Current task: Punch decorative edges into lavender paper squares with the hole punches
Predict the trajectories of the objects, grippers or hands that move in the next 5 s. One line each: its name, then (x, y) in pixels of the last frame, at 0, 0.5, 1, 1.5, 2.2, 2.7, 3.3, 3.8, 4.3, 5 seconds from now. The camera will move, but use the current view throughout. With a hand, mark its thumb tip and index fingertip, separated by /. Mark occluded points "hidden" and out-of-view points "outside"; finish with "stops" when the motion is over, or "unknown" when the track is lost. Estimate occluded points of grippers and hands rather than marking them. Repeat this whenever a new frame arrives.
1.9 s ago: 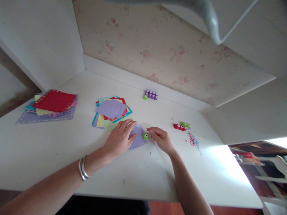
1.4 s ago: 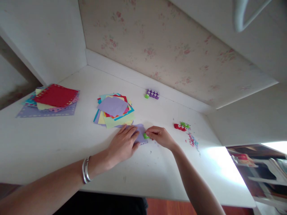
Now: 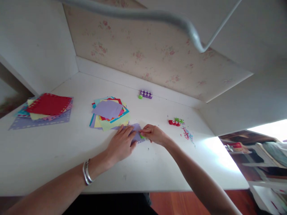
lavender paper square: (135, 134) (135, 134) (135, 135) (135, 135) (135, 135) (135, 135) (132, 137) (131, 139) (131, 135) (130, 135)
green craft punch: (142, 136) (153, 134) (158, 131) (177, 118) (175, 118) stops
green craft punch: (140, 97) (140, 97) (140, 97) (140, 97) (140, 97) (140, 99) (145, 120) (144, 129) (145, 129) (143, 131)
left hand: (136, 141)/(137, 134) (136, 141)/(137, 133) (136, 141)/(137, 133) (136, 141)/(137, 133) (135, 142)/(136, 134) (130, 135)/(128, 123) (128, 136)/(130, 131) (129, 137)/(128, 130) (132, 127)/(130, 123) (131, 127)/(129, 123)
right hand: (141, 134)/(139, 135) (154, 130)/(151, 129) (160, 131)/(158, 130) (179, 117)/(176, 117) (161, 107)/(158, 106) (143, 100)/(140, 98) (146, 122)/(147, 117) (146, 132)/(144, 127) (147, 132)/(146, 126) (146, 134)/(143, 129)

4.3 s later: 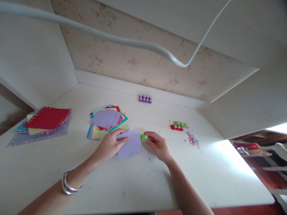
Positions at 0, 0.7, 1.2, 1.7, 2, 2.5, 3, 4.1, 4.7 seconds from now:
green craft punch: (144, 137) (141, 140) (140, 143) (138, 145) (137, 146) (136, 146) (136, 146) (141, 146) (148, 147)
left hand: (129, 136)/(128, 132) (128, 137)/(127, 132) (129, 138)/(129, 133) (130, 138)/(130, 131) (134, 150)/(134, 140) (134, 153)/(135, 142) (134, 153)/(135, 142) (134, 153)/(136, 143) (130, 144)/(131, 138)
right hand: (146, 140)/(144, 134) (144, 144)/(141, 138) (143, 146)/(139, 142) (142, 145)/(139, 141) (140, 142)/(137, 142) (138, 144)/(137, 144) (136, 145)/(138, 143) (142, 144)/(140, 138) (152, 146)/(148, 147)

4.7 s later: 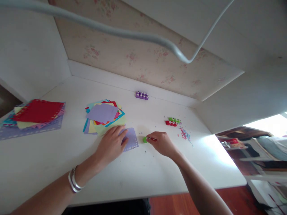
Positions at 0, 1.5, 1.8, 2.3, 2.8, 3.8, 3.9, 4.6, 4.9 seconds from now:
green craft punch: (145, 140) hidden hidden (167, 119) stops
purple craft punch: (147, 97) (148, 98) (147, 101) (145, 126) (144, 130) (141, 133) (141, 133) (139, 137) (138, 137)
left hand: (127, 138)/(129, 132) (126, 139)/(130, 135) (120, 134)/(129, 130) (128, 141)/(126, 130) (125, 137)/(128, 127) (129, 136)/(131, 133) (129, 136)/(132, 134) (129, 139)/(133, 134) (130, 139)/(130, 134)
right hand: (148, 139)/(145, 140) (149, 101)/(147, 95) (148, 101)/(146, 100) (147, 126)/(146, 122) (147, 131)/(146, 127) (144, 135)/(142, 131) (143, 136)/(142, 131) (142, 136)/(138, 134) (141, 135)/(138, 135)

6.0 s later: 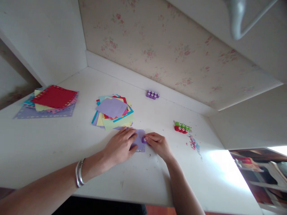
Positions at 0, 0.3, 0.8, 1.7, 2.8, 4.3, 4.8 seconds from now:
purple craft punch: (144, 140) (144, 140) (144, 140) (144, 140) (188, 124) stops
left hand: (137, 145)/(139, 136) (137, 145)/(139, 136) (137, 145)/(139, 136) (137, 145)/(139, 137) (137, 147)/(139, 141) (137, 146)/(139, 139) (133, 139)/(136, 132)
right hand: (146, 138)/(143, 141) (146, 138)/(143, 140) (146, 138)/(143, 140) (144, 139)/(142, 137) (158, 133)/(155, 131) (189, 118)/(187, 116) (155, 100)/(154, 94)

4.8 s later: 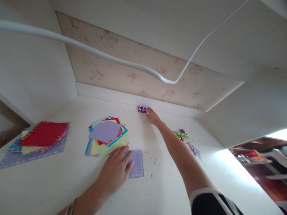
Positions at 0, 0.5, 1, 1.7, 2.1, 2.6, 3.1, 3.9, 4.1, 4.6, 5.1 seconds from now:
purple craft punch: (147, 111) (146, 118) (146, 147) (146, 150) (145, 151) (143, 152) (140, 159) stops
left hand: (131, 162)/(132, 153) (129, 162)/(130, 149) (131, 156)/(134, 146) (133, 156)/(136, 153) (132, 156)/(136, 152) (132, 157)/(136, 152) (133, 163)/(138, 159) (137, 171)/(136, 160) stops
right hand: (147, 114)/(145, 109) (146, 118)/(146, 116) (150, 150)/(150, 145) (147, 153)/(148, 148) (148, 154)/(147, 149) (146, 155)/(145, 150) (145, 158)/(142, 156) (143, 155)/(141, 157) (142, 155)/(141, 158) (142, 155)/(141, 160) (140, 157)/(137, 159)

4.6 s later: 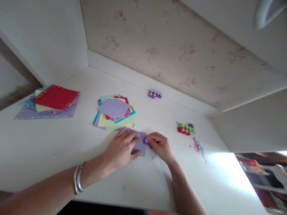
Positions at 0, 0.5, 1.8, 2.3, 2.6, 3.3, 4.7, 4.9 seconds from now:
purple craft punch: (146, 141) (147, 142) (193, 122) (193, 123) (190, 123) stops
purple craft punch: (153, 96) (153, 96) (153, 96) (153, 96) (153, 96) (155, 95) (152, 133) (151, 133)
left hand: (141, 151)/(141, 141) (140, 151)/(141, 142) (139, 150)/(140, 140) (139, 149)/(140, 139) (138, 149)/(140, 140) (136, 144)/(140, 137) (138, 134)/(140, 132) (138, 135)/(139, 132)
right hand: (148, 138)/(146, 142) (145, 139)/(142, 140) (190, 123)/(189, 120) (193, 123)/(188, 121) (194, 123)/(187, 119) (153, 98)/(153, 92) (154, 136)/(153, 130) (154, 137)/(153, 131)

